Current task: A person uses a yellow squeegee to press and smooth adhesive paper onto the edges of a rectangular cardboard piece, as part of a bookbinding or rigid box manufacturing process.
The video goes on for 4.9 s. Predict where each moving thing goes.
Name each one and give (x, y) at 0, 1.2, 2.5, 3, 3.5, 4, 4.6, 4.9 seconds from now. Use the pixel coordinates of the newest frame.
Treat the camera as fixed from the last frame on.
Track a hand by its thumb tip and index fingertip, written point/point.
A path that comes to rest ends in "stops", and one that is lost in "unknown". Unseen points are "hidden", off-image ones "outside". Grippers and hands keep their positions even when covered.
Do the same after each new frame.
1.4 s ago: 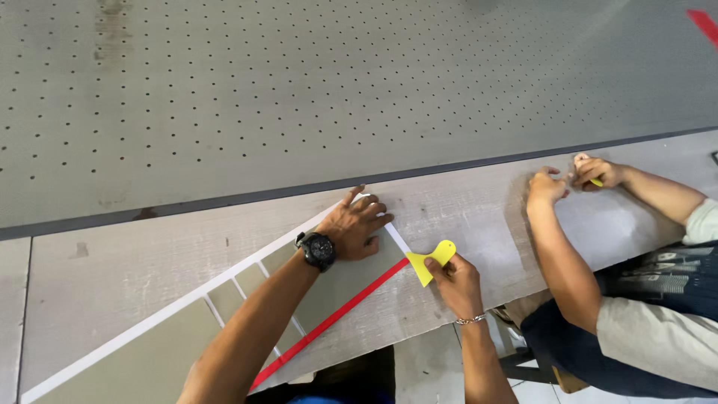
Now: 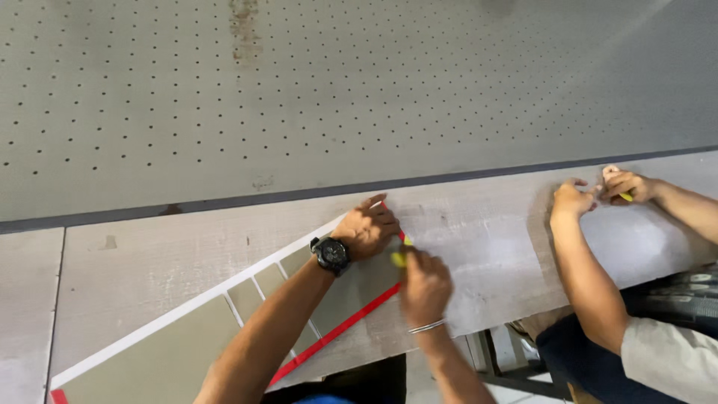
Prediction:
yellow squeegee: (402, 252) (424, 243) (390, 206) (420, 288) (439, 220) (415, 209) (394, 205) (390, 252)
grey cardboard panel with red paper edges: (273, 312) (269, 311) (270, 314) (261, 292) stops
left hand: (397, 240)/(402, 238) (394, 241)/(401, 240) (369, 246)/(389, 225) (392, 258)/(413, 257) (372, 257)/(373, 231) (377, 271)/(351, 229) (376, 275)/(356, 251) (377, 274)/(356, 254)
right hand: (410, 271)/(408, 261) (419, 251)/(416, 247) (388, 218)/(393, 206) (424, 296)/(412, 291) (435, 230)/(438, 227) (414, 223)/(416, 221) (390, 220)/(395, 213) (402, 260)/(383, 256)

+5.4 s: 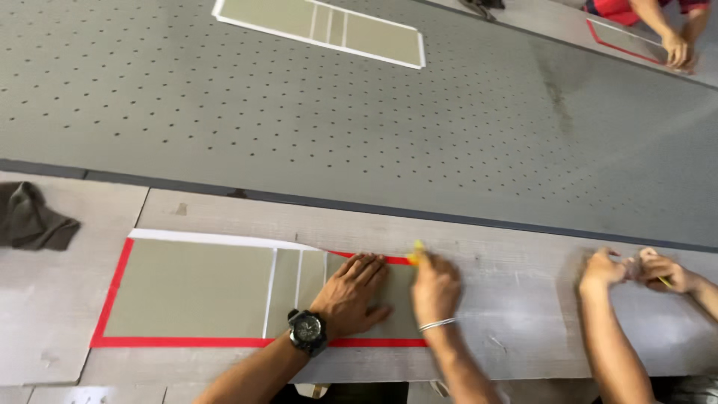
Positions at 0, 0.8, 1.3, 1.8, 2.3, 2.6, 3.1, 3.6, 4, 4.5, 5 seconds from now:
yellow squeegee: (417, 254) (389, 247) (372, 252) (442, 235) (361, 245) (382, 235) (382, 266) (439, 232) (333, 254) (304, 249) (289, 248)
grey cardboard panel with red paper edges: (296, 294) (331, 286) (332, 288) (331, 291) (332, 287) (369, 282) (383, 282) stops
left hand: (392, 315)/(390, 272) (372, 281)/(362, 249) (359, 296)/(352, 260) (355, 292)/(347, 268) (314, 293)/(294, 240) (345, 286)/(330, 249) (355, 297)/(342, 253) (340, 289)/(334, 258) (334, 287)/(336, 259) (286, 282)/(276, 255) (266, 265)/(262, 266)
right hand: (427, 273)/(419, 252) (398, 258)/(387, 248) (382, 259)/(363, 251) (447, 249)/(452, 253) (365, 261)/(364, 251) (380, 242)/(375, 237) (390, 276)/(376, 269) (443, 246)/(447, 256) (343, 269)/(337, 261) (316, 258)/(302, 253) (302, 261)/(284, 252)

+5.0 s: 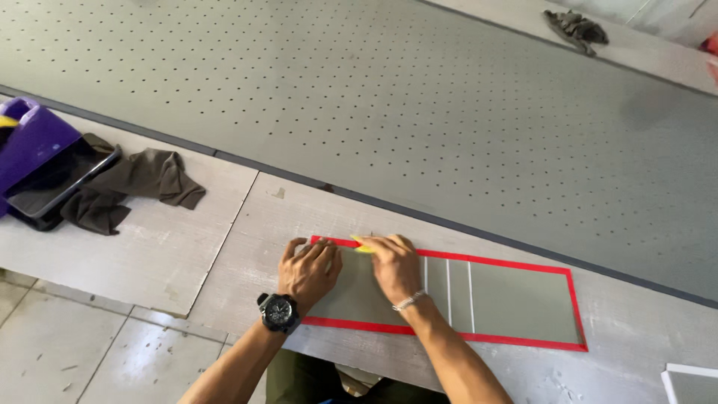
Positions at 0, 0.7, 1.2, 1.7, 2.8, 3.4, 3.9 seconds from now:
yellow squeegee: (363, 245) (320, 263) (402, 238) (619, 334) (593, 343) (546, 324) (537, 315)
grey cardboard panel with red paper edges: (449, 295) (450, 296) (448, 292) (449, 291) (444, 292) (394, 296) (399, 294)
left hand: (342, 256)/(338, 256) (313, 267)/(308, 236) (326, 262)/(319, 240) (324, 263)/(316, 239) (321, 264)/(315, 237) (393, 266)/(397, 257) (489, 326)/(502, 302)
right hand: (373, 259)/(359, 247) (336, 272)/(325, 267) (399, 255)/(405, 242) (614, 344)/(616, 339) (583, 345)/(584, 348) (529, 323)/(539, 320) (534, 325)/(539, 322)

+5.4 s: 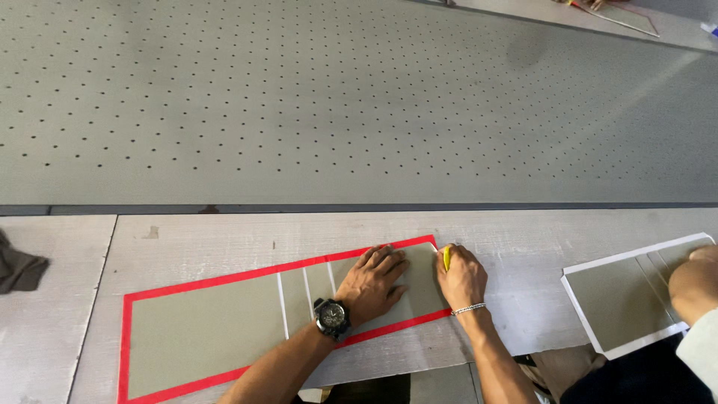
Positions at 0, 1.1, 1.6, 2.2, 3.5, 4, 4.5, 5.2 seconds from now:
yellow squeegee: (447, 258) (467, 273) (460, 245) (462, 241) (477, 290) (469, 284) (470, 308) (448, 265)
grey cardboard panel with red paper edges: (310, 299) (309, 299) (307, 300) (308, 300) (304, 301) (297, 301) (293, 300) (269, 304)
left hand: (404, 296)/(408, 273) (403, 296)/(406, 272) (403, 295)/(406, 271) (402, 296)/(405, 271) (398, 296)/(402, 271) (393, 295)/(397, 270) (392, 294)/(396, 270) (398, 273)/(400, 258)
right hand: (441, 260)/(443, 262) (454, 283)/(453, 282) (439, 259)/(444, 255) (440, 254)/(445, 255) (453, 295)/(459, 297) (444, 290)/(454, 296) (449, 314)/(454, 317) (430, 269)/(434, 260)

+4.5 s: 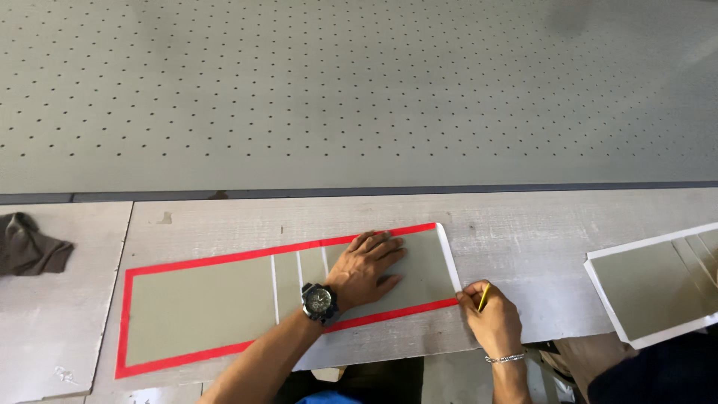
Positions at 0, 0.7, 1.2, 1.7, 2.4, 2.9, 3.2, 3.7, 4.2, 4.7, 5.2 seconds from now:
yellow squeegee: (484, 296) (461, 252) (444, 225) (437, 229) (448, 243) (469, 307) (469, 303) (475, 268) (475, 266) (456, 243) (437, 223)
grey cardboard panel with red paper edges: (301, 286) (278, 290) (279, 288) (278, 289) (280, 289) (279, 287) (278, 288) (275, 288) (276, 290) (281, 295) (283, 292)
left hand: (401, 282)/(405, 257) (408, 260)/(410, 245) (412, 250)/(415, 241) (413, 254)/(418, 248) (410, 248)/(413, 242) (404, 243)/(413, 236) (415, 251)/(408, 231) (412, 255)/(408, 235) (415, 263)/(419, 243) (413, 250)/(415, 231) (416, 248)/(416, 231)
right hand: (461, 302)/(467, 305) (442, 256)/(446, 247) (425, 236)/(432, 236) (422, 237)/(432, 237) (430, 257)/(439, 252) (444, 320)/(458, 315) (444, 309)/(451, 300) (456, 274)/(476, 255) (465, 274)/(496, 256) (451, 251)/(468, 244) (432, 230)/(447, 232)

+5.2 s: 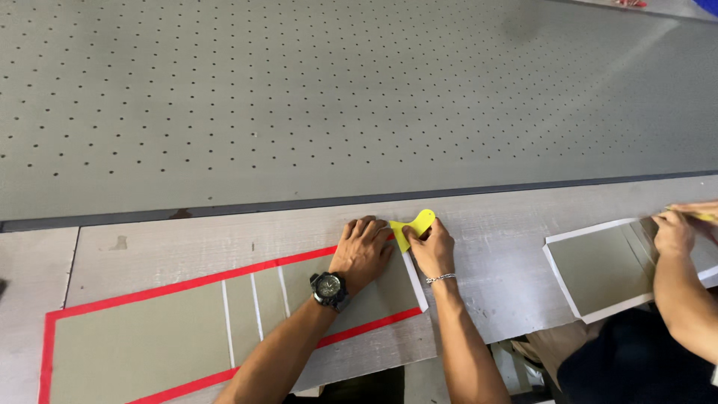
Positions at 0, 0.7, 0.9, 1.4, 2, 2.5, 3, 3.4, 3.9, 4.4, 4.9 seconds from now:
yellow squeegee: (412, 228) (412, 228) (412, 229) (414, 231) (455, 276) (446, 293) (456, 292) (461, 296) (459, 298) (454, 297) (385, 284)
grey cardboard panel with red paper edges: (258, 313) (257, 314) (257, 315) (258, 315) (256, 316) (256, 318) (256, 321) (254, 315) (251, 317) (249, 322) (237, 320)
left hand: (394, 255)/(393, 238) (393, 255)/(392, 237) (394, 254)/(393, 237) (393, 252)/(396, 242) (389, 255)/(395, 242) (419, 297)/(426, 281) (433, 298)/(426, 292) (422, 298)/(424, 289) (425, 305)/(419, 297) (406, 306)/(410, 282) (377, 265)/(389, 269)
right hand: (408, 235)/(422, 236) (410, 233)/(424, 234) (407, 235)/(425, 234) (411, 236)/(430, 234) (451, 283)/(466, 285) (441, 299)/(450, 304) (455, 300)/(459, 308) (463, 302)/(473, 305) (458, 304)/(467, 306) (453, 303)/(463, 303) (388, 307)/(392, 287)

